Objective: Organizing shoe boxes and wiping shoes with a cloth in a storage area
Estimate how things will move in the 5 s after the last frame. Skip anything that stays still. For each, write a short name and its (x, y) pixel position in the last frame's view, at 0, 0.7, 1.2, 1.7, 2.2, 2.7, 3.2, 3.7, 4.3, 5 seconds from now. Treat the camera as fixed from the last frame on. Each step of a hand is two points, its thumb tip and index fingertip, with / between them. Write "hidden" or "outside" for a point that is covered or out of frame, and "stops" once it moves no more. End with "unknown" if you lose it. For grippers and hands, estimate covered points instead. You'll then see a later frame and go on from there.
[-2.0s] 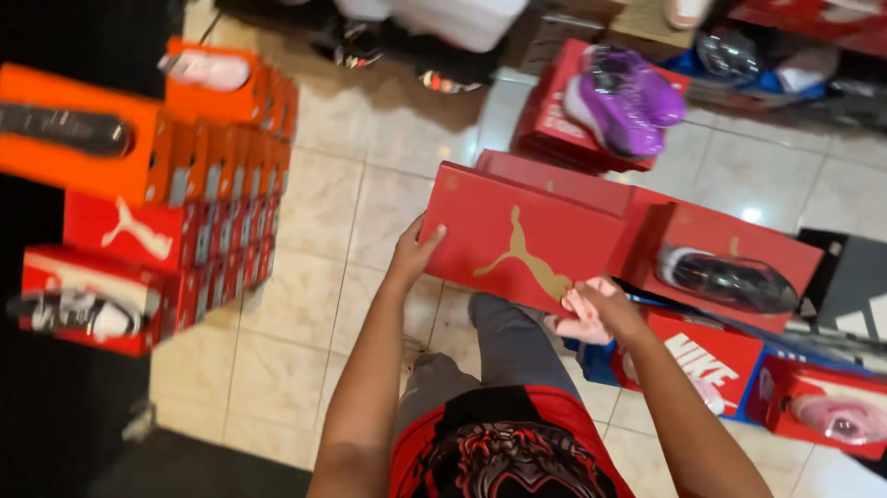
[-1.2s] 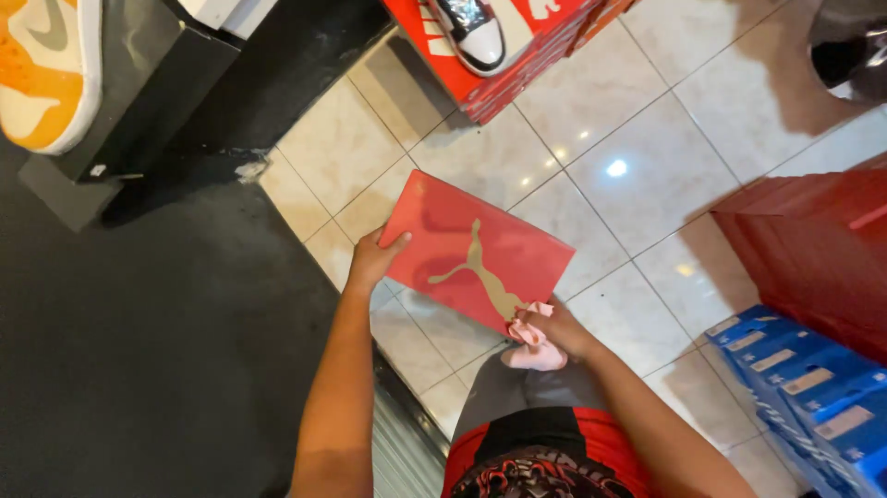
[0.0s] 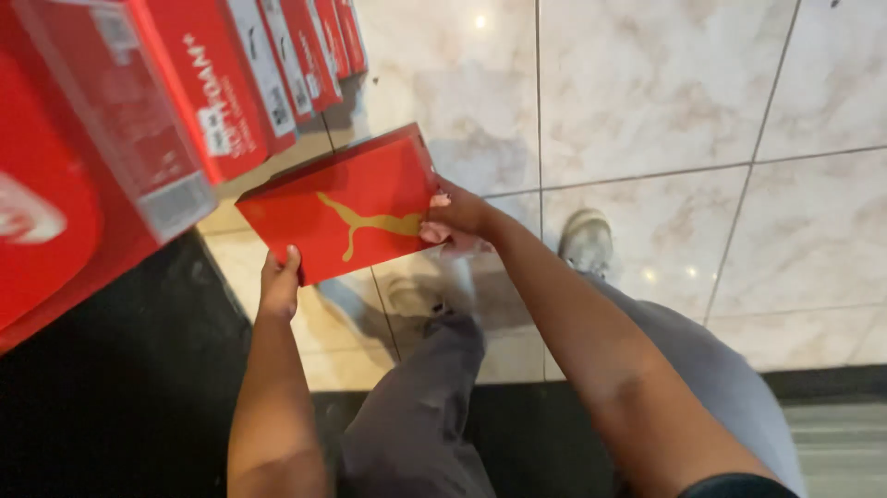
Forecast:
red Puma shoe box with gold logo: (346, 208) (358, 167) (354, 165) (329, 179) (329, 179) (329, 179) (329, 179) (346, 171) (355, 169) (356, 164)
pink cloth: (449, 231) (439, 210) (451, 199) (440, 149) (391, 148) (384, 145) (392, 142) (457, 219) (454, 215) (445, 205)
left hand: (290, 245)/(286, 240) (302, 161)/(281, 146) (294, 164)/(278, 150) (254, 149)/(196, 122) (249, 156)/(206, 125) (238, 147)/(214, 127) (240, 139)/(231, 132) (290, 158)/(261, 152) (296, 157)/(268, 152) (305, 189)/(291, 179)
right hand: (409, 218)/(420, 175) (418, 184)/(435, 166) (431, 180)/(445, 165) (428, 160)/(454, 138) (373, 143)/(379, 90) (370, 131)/(383, 67) (392, 130)/(398, 67) (408, 198)/(422, 192) (412, 196)/(424, 187) (433, 176)/(439, 182)

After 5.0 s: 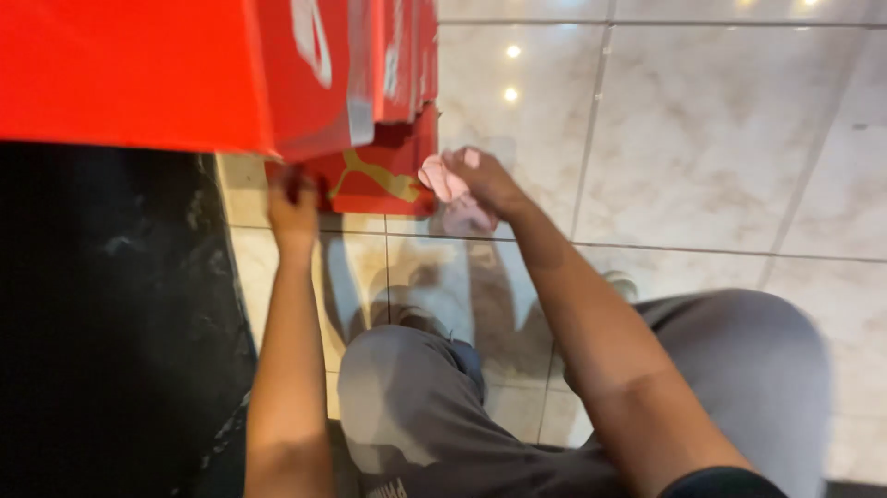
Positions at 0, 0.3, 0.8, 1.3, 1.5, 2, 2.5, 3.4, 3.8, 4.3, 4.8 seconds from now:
pink cloth: (453, 191) (507, 285) hidden hidden hidden hidden hidden hidden hidden hidden hidden
left hand: (313, 178)/(299, 169) (482, 291)/(482, 253) unknown
right hand: (441, 158)/(447, 169) (508, 293)/(516, 244) unknown

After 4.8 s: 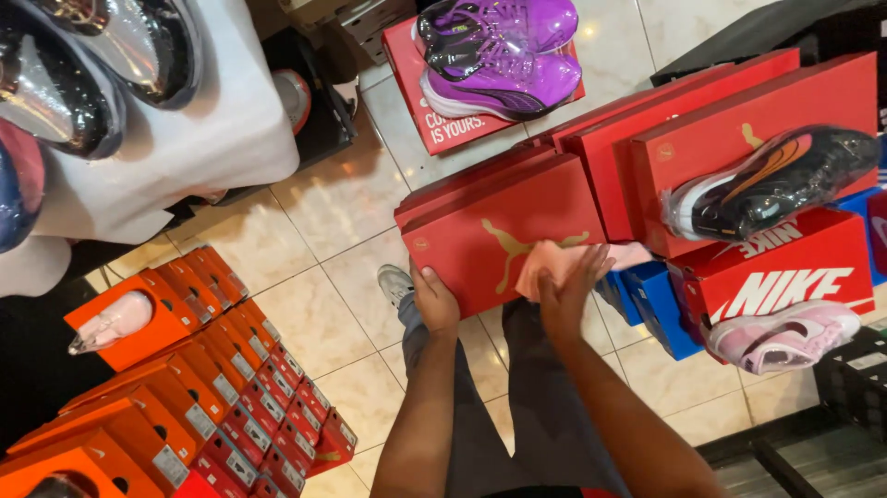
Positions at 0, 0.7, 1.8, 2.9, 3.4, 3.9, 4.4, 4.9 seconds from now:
red Puma shoe box with gold logo: (502, 238) (514, 243) (514, 243) (514, 249) (512, 287) (507, 304) (515, 300) (504, 235)
pink cloth: (561, 266) (468, 378) (510, 259) (612, 284) (624, 296) (535, 352) (577, 394) (608, 270)
left hand: (425, 263)/(411, 247) (446, 323)/(419, 297) (505, 306)/(501, 296) (415, 323)/(390, 286) (444, 382)/(421, 356) (428, 386)/(424, 358) (427, 386)/(426, 357) (418, 259)/(408, 257)
right hand: (541, 274)/(593, 247) (477, 351)/(474, 360) (517, 320)/(519, 260) (609, 282)/(628, 253) (631, 340)/(629, 311) (520, 382)/(501, 365) (552, 381)/(544, 354) (592, 256)/(608, 238)

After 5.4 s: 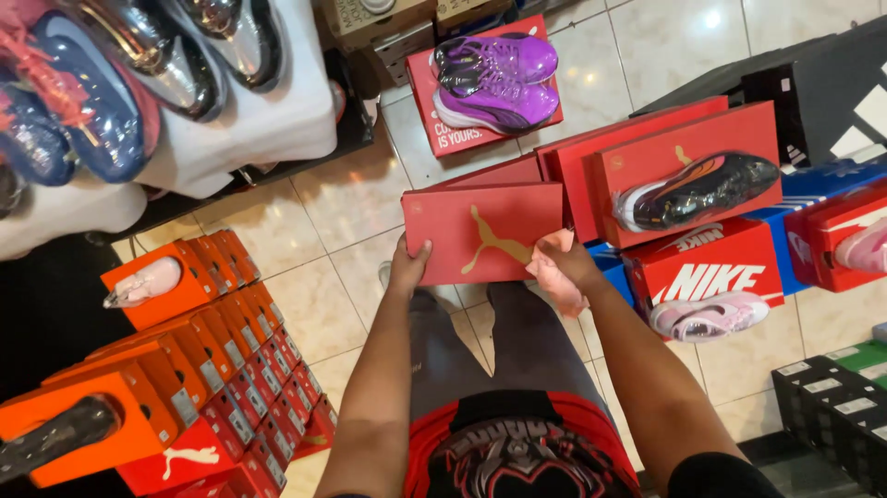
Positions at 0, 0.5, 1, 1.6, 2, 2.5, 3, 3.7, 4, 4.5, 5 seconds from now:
red Puma shoe box with gold logo: (484, 235) (467, 314) (441, 446) outside outside outside (328, 484) (318, 423) (315, 423) (313, 441) (313, 441)
pink cloth: (554, 273) (554, 375) (549, 491) outside outside (362, 486) (353, 459) (345, 442) (343, 444) (366, 443) outside
left hand: (434, 240)/(413, 230) (410, 333)/(385, 311) outside/(353, 492) outside outside outside/(285, 497) (281, 474)/(277, 475) (277, 451)/(265, 456) (277, 450)/(266, 455) (330, 463)/(331, 456) outside
right hand: (532, 245)/(540, 248) (529, 350)/(546, 347) (515, 484)/(522, 465) outside outside (339, 484)/(353, 456) (340, 446)/(355, 432) (339, 433)/(349, 431) (338, 434)/(348, 431) (366, 442)/(375, 438) outside

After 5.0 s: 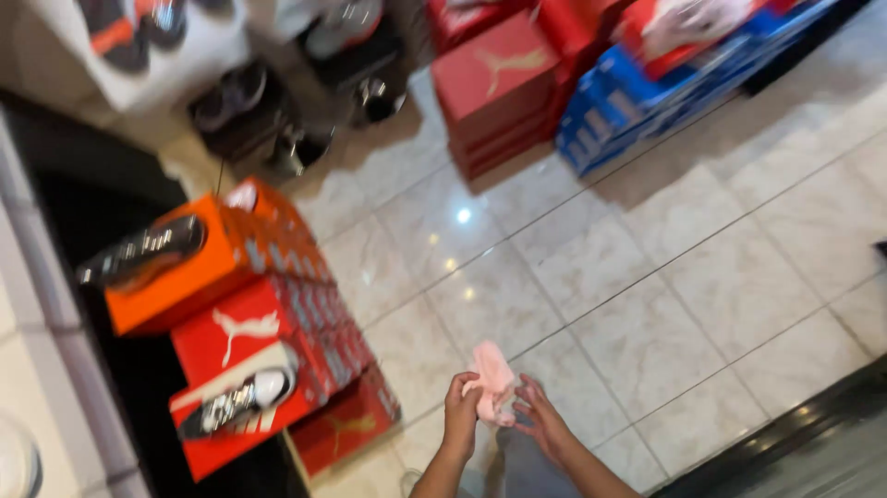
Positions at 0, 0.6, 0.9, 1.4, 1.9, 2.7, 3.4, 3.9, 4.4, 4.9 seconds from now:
red Puma shoe box with gold logo: (495, 72) (495, 72) (495, 72) (462, 68) (467, 59) (467, 68) (465, 74) (470, 54) (472, 64) (468, 67)
pink cloth: (492, 380) (509, 269) (533, 170) (478, 67) (477, 52) (467, 55) (507, 93) (435, 151) (403, 123) (415, 136)
left hand: (477, 393)/(480, 378) (516, 294)/(522, 291) (489, 184)/(493, 179) (410, 96)/(396, 107) (425, 85)/(409, 93) (418, 88)/(405, 98) (414, 89)/(404, 98) (421, 66)/(409, 73) (410, 122)/(397, 130) (416, 122)/(426, 146)
right hand: (525, 394)/(518, 376) (532, 264)/(508, 258) (532, 162)/(540, 157) (451, 101)/(469, 60) (457, 65)/(465, 52) (452, 60)/(454, 48) (499, 84)/(518, 74) (447, 140)/(436, 156) (461, 102)/(461, 95) (471, 73)/(461, 35)

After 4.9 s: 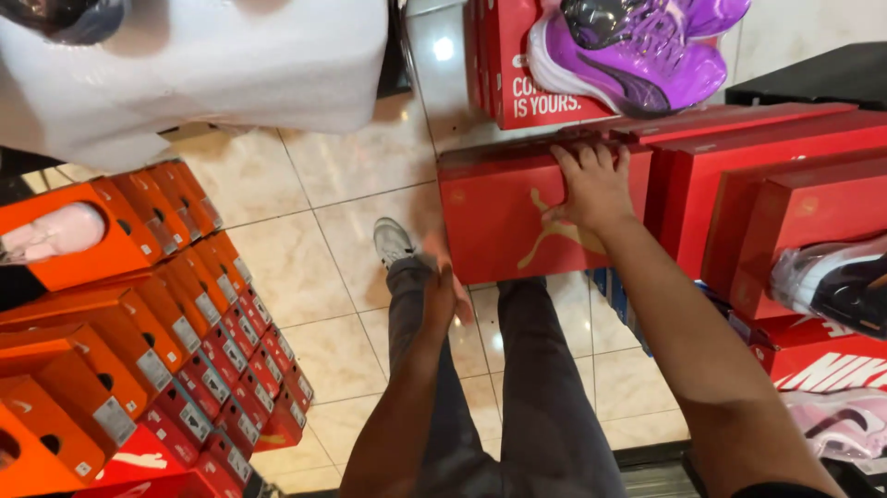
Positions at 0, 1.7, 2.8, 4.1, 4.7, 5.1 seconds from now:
red Puma shoe box with gold logo: (543, 214) (550, 297) (547, 232) (415, 447) outside outside
pink cloth: (442, 270) (573, 303) (645, 327) (534, 446) outside outside
left hand: (446, 262)/(455, 274) (461, 341)/(457, 329) (462, 281)/(448, 266) (335, 489)/(335, 462) outside outside
right hand: (545, 225)/(551, 153) (548, 341)/(563, 310) (662, 304)/(676, 274) (498, 433)/(504, 394) outside outside

